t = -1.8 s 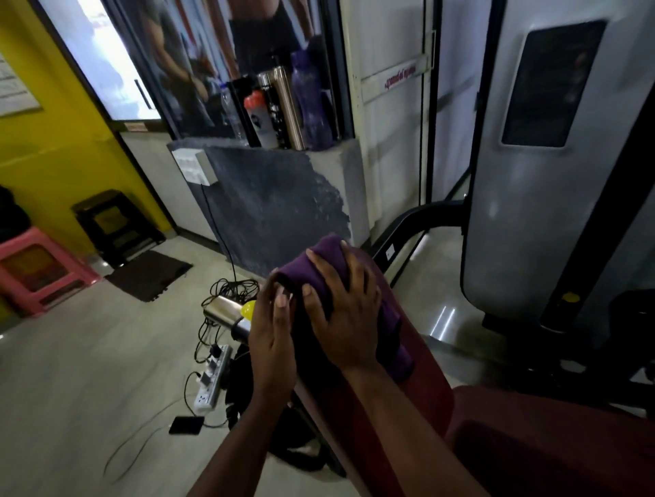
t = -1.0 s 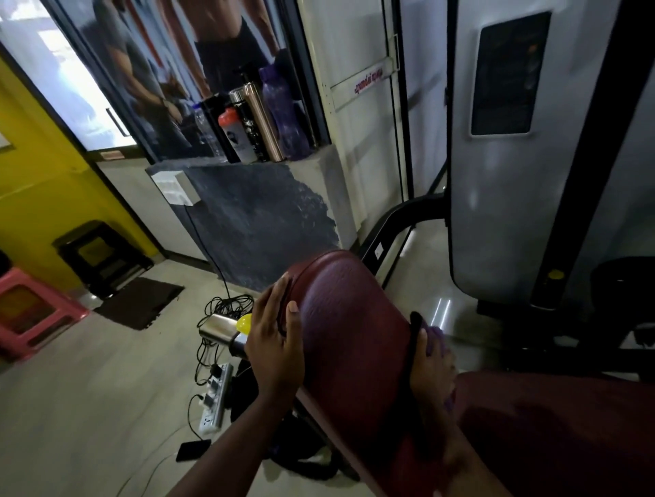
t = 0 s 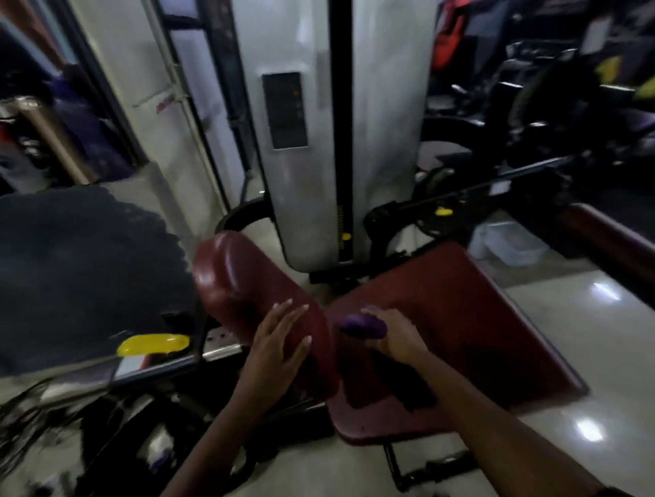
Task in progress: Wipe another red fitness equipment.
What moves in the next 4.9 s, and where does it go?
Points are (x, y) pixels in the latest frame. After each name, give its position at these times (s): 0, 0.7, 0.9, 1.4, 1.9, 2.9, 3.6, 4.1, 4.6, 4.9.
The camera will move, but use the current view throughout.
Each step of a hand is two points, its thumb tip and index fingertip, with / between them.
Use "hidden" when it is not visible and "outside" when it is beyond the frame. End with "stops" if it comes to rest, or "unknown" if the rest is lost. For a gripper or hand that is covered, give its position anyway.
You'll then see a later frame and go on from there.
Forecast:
purple and black towel: (381, 348) (559, 407) (511, 376) (399, 387) (362, 407) (392, 384) (357, 377) (302, 305) (293, 302) (315, 320)
left hand: (319, 340)/(313, 305) (467, 361)/(466, 343) (435, 365)/(429, 348) (390, 453)/(373, 456) (394, 468)/(380, 482) (354, 439)/(340, 442) (322, 381)/(298, 390) (286, 352)/(260, 358) (279, 336)/(246, 347) (285, 335)/(246, 348)
right hand: (366, 345)/(364, 314) (535, 391)/(539, 355) (494, 371)/(487, 338) (398, 393)/(370, 387) (362, 421)/(336, 416) (390, 386)/(374, 388) (369, 391)/(360, 392) (304, 309)/(295, 288) (289, 290)/(291, 271) (311, 302)/(315, 302)

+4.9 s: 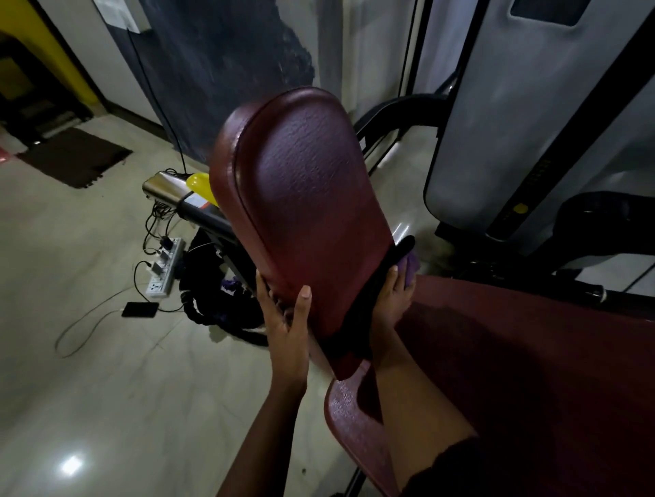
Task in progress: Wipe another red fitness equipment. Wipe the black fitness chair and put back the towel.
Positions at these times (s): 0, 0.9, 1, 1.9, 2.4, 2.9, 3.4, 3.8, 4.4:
purple and black towel: (384, 287) outside outside hidden hidden hidden hidden hidden hidden
left hand: (305, 288)/(259, 265) (369, 494)/(353, 452) outside/(400, 482) unknown
right hand: (393, 263)/(403, 266) outside/(467, 475) outside unknown

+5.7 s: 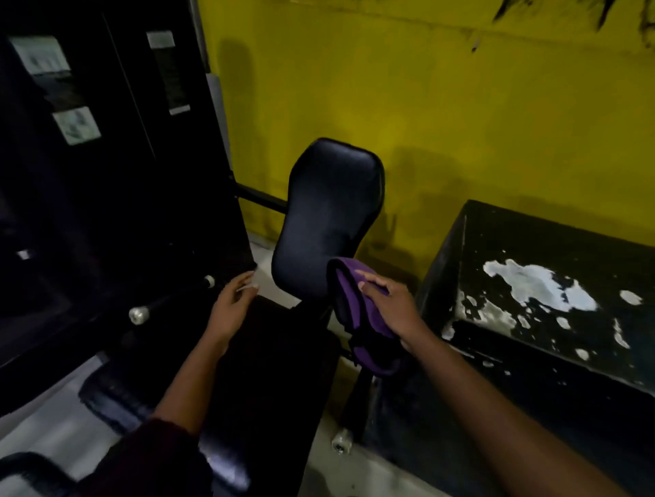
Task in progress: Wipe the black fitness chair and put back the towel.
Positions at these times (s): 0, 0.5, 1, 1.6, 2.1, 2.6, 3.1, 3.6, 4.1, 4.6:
purple and black towel: (361, 313) (319, 255) (307, 227) (321, 175) (326, 160) (317, 206) (322, 165) (351, 178) (345, 219) (332, 207)
left hand: (258, 282)/(257, 269) (259, 251)/(256, 247) (262, 210)/(259, 204) (289, 168)/(290, 164) (285, 171)/(289, 165) (277, 174)/(286, 172) (295, 182)/(290, 172) (297, 185)/(288, 170) (297, 188)/(289, 172) (295, 192)/(289, 178)
right hand: (359, 280)/(354, 269) (316, 238)/(314, 232) (308, 219)/(306, 210) (320, 170)/(321, 163) (305, 164)/(310, 143) (300, 219)/(292, 205) (312, 168)/(300, 166) (345, 183)/(333, 175) (336, 227)/(326, 214) (323, 209)/(312, 199)

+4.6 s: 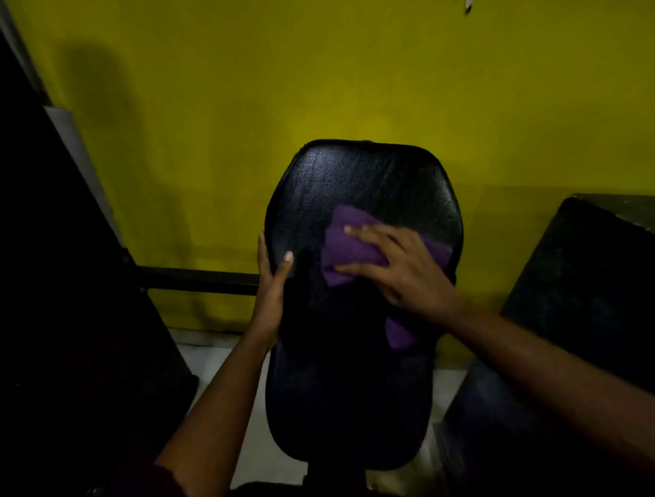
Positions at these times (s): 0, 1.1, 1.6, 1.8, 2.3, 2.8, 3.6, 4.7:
purple and black towel: (381, 261) (351, 385) (396, 315) (392, 365) (372, 427) (331, 419) (436, 462) (308, 271)
left hand: (292, 251)/(263, 228) (286, 348)/(270, 318) (293, 371)/(273, 328) (290, 371)/(271, 327) (286, 365)/(270, 325) (259, 364)/(266, 334) (282, 369)/(270, 341) (271, 333)/(280, 313)
right hand: (360, 269)/(333, 255) (327, 409)/(301, 395) (372, 334)/(346, 311) (367, 382)/(340, 357) (348, 433)/(321, 425) (305, 454)/(286, 431) (430, 484)/(411, 463) (282, 299)/(272, 283)

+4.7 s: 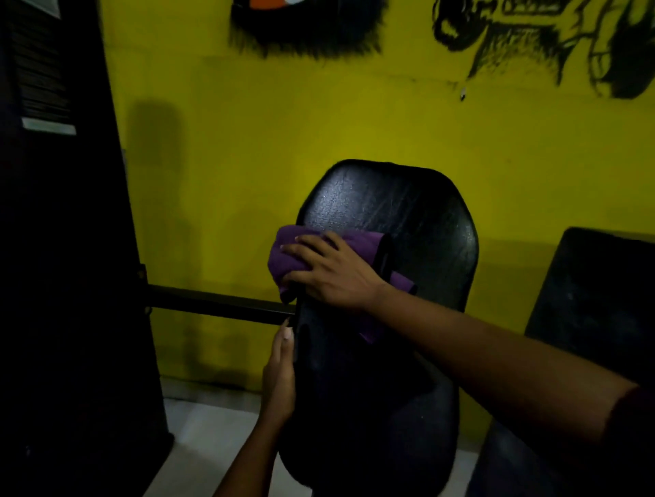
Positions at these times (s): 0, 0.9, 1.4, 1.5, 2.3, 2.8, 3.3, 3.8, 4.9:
purple and black towel: (333, 268) (351, 191) (453, 227) (459, 241) (414, 253) (395, 362) (394, 466) (388, 496) hidden
left hand: (293, 320)/(298, 317) (323, 279)/(294, 247) (326, 279)/(294, 248) (326, 279)/(294, 250) (321, 315)/(294, 280) (308, 348)/(294, 315) (312, 374)/(287, 348) (284, 484)/(281, 448) unknown
right hand: (306, 291)/(296, 281) (334, 182)/(325, 172) (453, 200)/(444, 175) (460, 221)/(451, 194) (391, 257)/(367, 232) (360, 380)/(335, 355) outside/(342, 492) outside/(331, 485) unknown

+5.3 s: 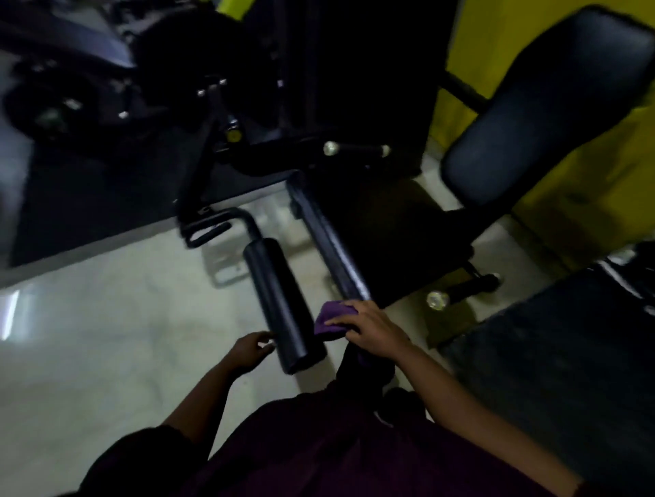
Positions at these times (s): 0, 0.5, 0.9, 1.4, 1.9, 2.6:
purple and black towel: (350, 333) (176, 389) (18, 440) outside outside outside
left hand: (269, 348)/(270, 341) outside outside outside outside outside
right hand: (342, 333)/(322, 320) (167, 387)/(141, 390) (5, 438)/outside outside outside outside

